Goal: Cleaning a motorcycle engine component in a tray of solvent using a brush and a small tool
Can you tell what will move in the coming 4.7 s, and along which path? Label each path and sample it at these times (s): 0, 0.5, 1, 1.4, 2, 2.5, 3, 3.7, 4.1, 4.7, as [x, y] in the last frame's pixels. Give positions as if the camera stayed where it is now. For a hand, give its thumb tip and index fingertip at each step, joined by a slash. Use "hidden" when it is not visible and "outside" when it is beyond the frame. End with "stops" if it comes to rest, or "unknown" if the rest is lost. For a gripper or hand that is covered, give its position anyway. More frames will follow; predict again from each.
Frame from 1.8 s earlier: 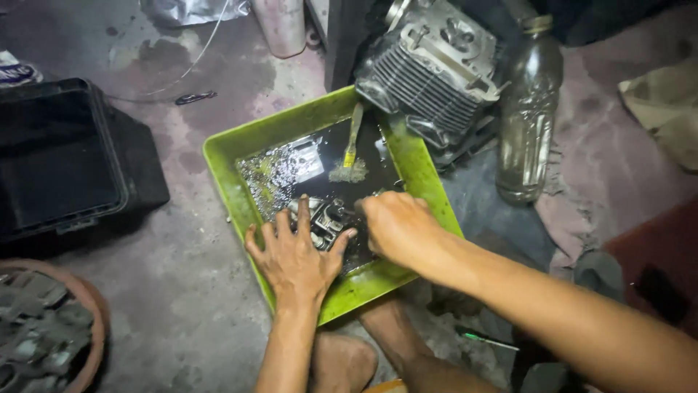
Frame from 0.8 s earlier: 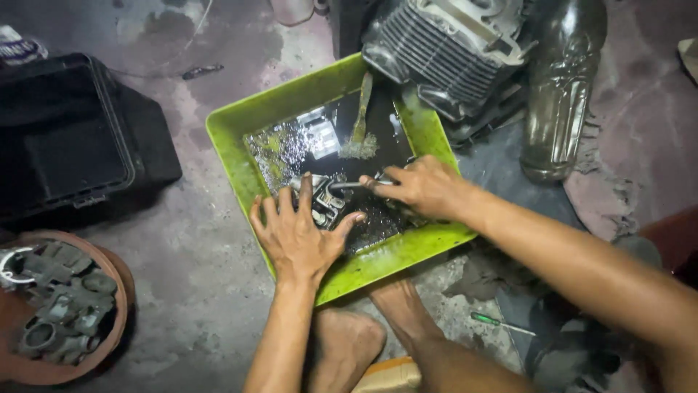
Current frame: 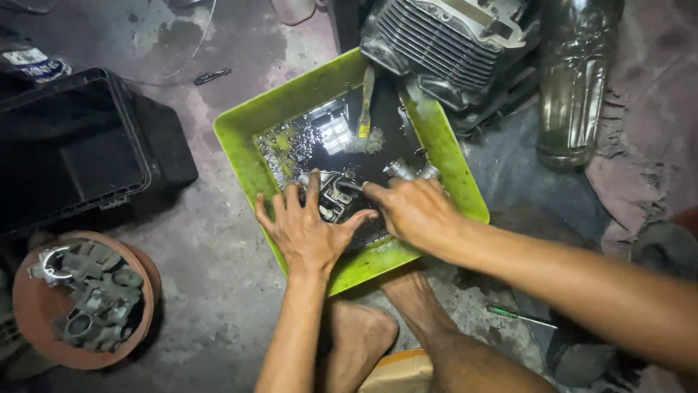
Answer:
green-handled flat screwdriver: [362, 189] [373, 188] [374, 198] [386, 207] [375, 207] [359, 188] [375, 179] [376, 187] [380, 199] [377, 199]
right hand: [388, 206]/[369, 196] [391, 199]/[387, 185] [396, 223]/[384, 202] [405, 248]/[406, 225] [390, 231]/[403, 223] [379, 204]/[374, 191] [404, 189]/[389, 181] [380, 193]/[378, 193] [384, 207]/[380, 202] [378, 199]/[377, 197]

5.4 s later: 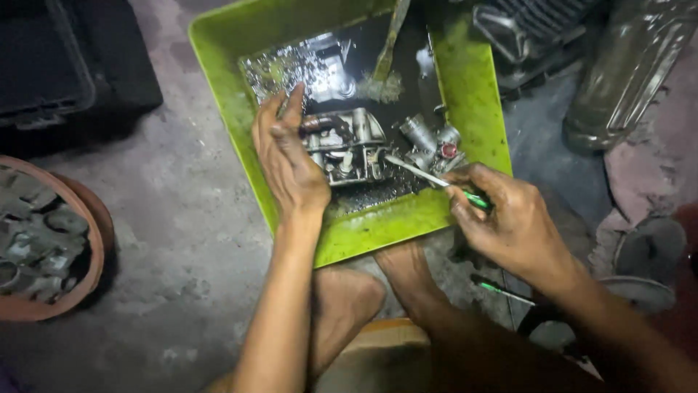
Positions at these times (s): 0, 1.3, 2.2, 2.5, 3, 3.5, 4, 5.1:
metal engine cylinder head: [340, 147] [348, 162] [359, 173] [363, 177] [365, 178] [355, 173] [358, 177] [352, 179]
green-handled flat screwdriver: [445, 183] [412, 190] [414, 199] [402, 198] [413, 190] [398, 197] [399, 184] [396, 192]
left hand: [278, 134]/[296, 86] [297, 136]/[338, 124] [329, 123]/[345, 135] [347, 133]/[351, 141] [346, 122]/[343, 127] [346, 126]/[347, 130] [348, 128]/[342, 134] [348, 126]/[338, 136]
right hand: [453, 197]/[457, 195] [440, 211]/[417, 192] [428, 228]/[427, 223] [427, 232]/[413, 217] [422, 201]/[412, 192] [419, 232]/[403, 214] [440, 193]/[409, 181] [420, 229]/[405, 194]

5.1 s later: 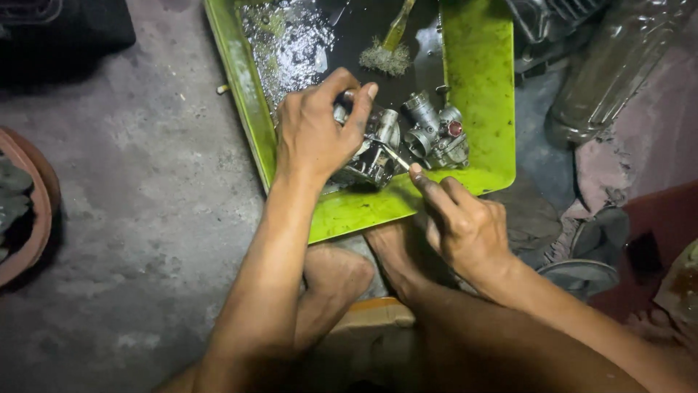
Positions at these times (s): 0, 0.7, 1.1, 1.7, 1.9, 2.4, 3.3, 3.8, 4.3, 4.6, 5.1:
green-handled flat screwdriver: [407, 166] [432, 169] [391, 159] [415, 147] [401, 145] hidden hidden [394, 159] [465, 142] [472, 154] [474, 168]
left hand: [372, 87]/[355, 99] [376, 93]/[358, 103] [375, 97]/[359, 101] [371, 95]/[358, 96] [368, 97]/[360, 97] [372, 98]/[358, 97] [328, 111]/[361, 90] [362, 89]/[354, 93] [361, 88]/[354, 91] [335, 125]/[328, 123] [317, 159]/[312, 162]
right hand: [426, 205]/[418, 168] [455, 183]/[463, 188] [433, 165]/[472, 208] [500, 136]/[468, 134] [451, 141]/[418, 130] [408, 138]/[426, 145] [392, 121]/[388, 119] [435, 200]/[401, 163] [480, 155]/[467, 134] [477, 164]/[481, 163] [477, 180]/[469, 155]

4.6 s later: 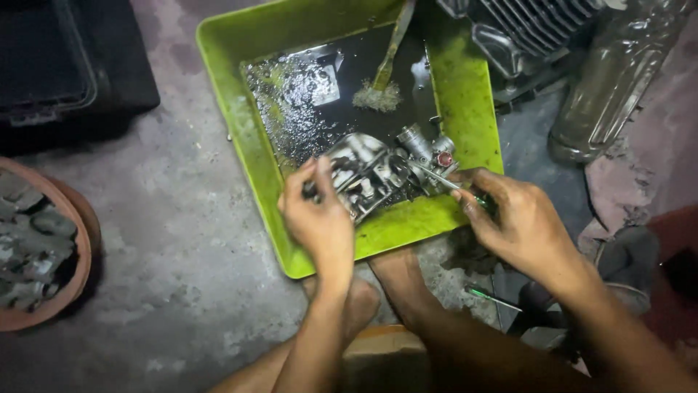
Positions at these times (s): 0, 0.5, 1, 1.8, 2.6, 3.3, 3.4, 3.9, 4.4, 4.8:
green-handled flat screwdriver: [456, 188] [456, 202] [455, 210] [392, 200] [394, 199] [366, 197] [370, 199] [384, 190] [386, 200] [395, 204]
left hand: [324, 168]/[320, 165] [311, 198]/[307, 200] [309, 193]/[315, 201] [311, 126]/[346, 127] [386, 202]/[301, 154] [361, 202]/[327, 179] [372, 203]/[328, 176] [382, 213]/[344, 178] [397, 207]/[318, 174] [377, 197]/[331, 171]
right hand: [461, 197]/[466, 195] [459, 214]/[451, 190] [459, 220]/[460, 218] [410, 224]/[396, 214] [409, 226]/[404, 206] [384, 219]/[385, 219] [392, 220]/[388, 212] [425, 204]/[413, 201] [386, 218]/[393, 220] [396, 216]/[400, 216]

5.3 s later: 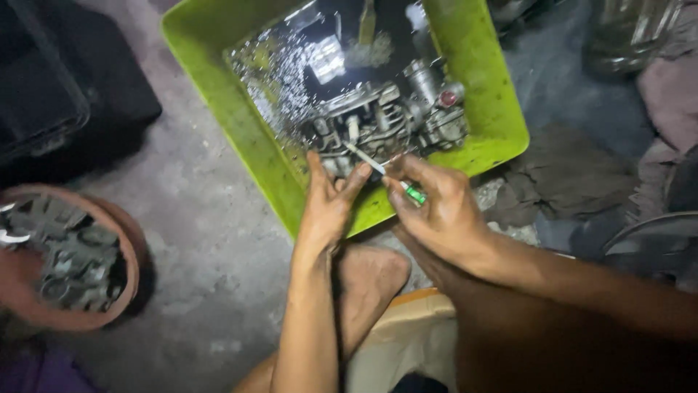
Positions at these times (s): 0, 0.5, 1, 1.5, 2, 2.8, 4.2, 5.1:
metal engine cylinder head: [357, 129] [350, 121] [349, 118] [352, 119] [353, 122] [339, 128] [339, 121] [347, 122]
green-handled flat screwdriver: [386, 172] [384, 156] [382, 150] [414, 147] [372, 122] hidden hidden hidden
left hand: [373, 163]/[319, 153] [371, 155]/[315, 147] [371, 157]/[322, 144] [383, 149]/[332, 134] [391, 141]/[318, 151] [335, 150]/[348, 140] [390, 153]/[313, 148] [403, 143]/[339, 134]
right hand: [389, 188]/[390, 185] [390, 174]/[387, 173] [392, 163]/[384, 154] [426, 152]/[415, 148] [431, 140]/[400, 135] [342, 130]/[355, 129] [395, 108]/[389, 122] [386, 130]/[390, 128]

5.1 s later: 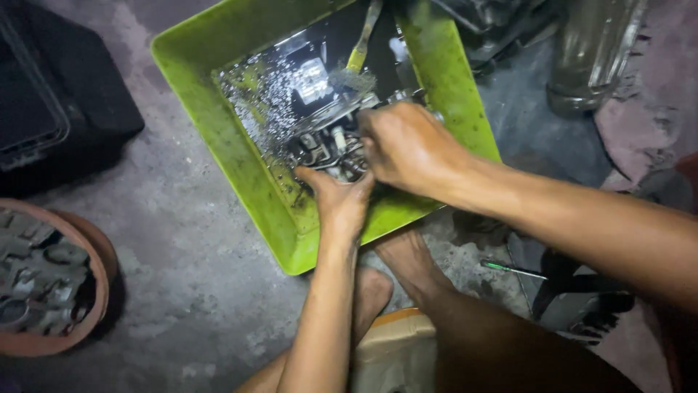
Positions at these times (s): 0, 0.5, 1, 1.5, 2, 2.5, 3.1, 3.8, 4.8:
metal engine cylinder head: [335, 142] [344, 140] [348, 139] [349, 138] [345, 138] [349, 137] [351, 134] [347, 135] [339, 134]
green-handled flat screwdriver: hidden [371, 138] [380, 157] [394, 151] [384, 125] [377, 144] [379, 151] [418, 145] [400, 161]
left hand: [387, 164]/[326, 152] [389, 156]/[331, 145] [394, 159]/[314, 153] [390, 157]/[302, 157] [390, 158]/[296, 158] [390, 163]/[302, 156] [386, 160]/[303, 156] [389, 159]/[297, 156] [356, 167]/[302, 144]
right hand: [372, 151]/[376, 150] [386, 150]/[391, 154] [378, 166]/[385, 163] [402, 164]/[405, 158] [387, 127]/[390, 124] [388, 143]/[397, 146] [400, 164]/[383, 151] [432, 164]/[431, 153] [419, 180]/[411, 174]

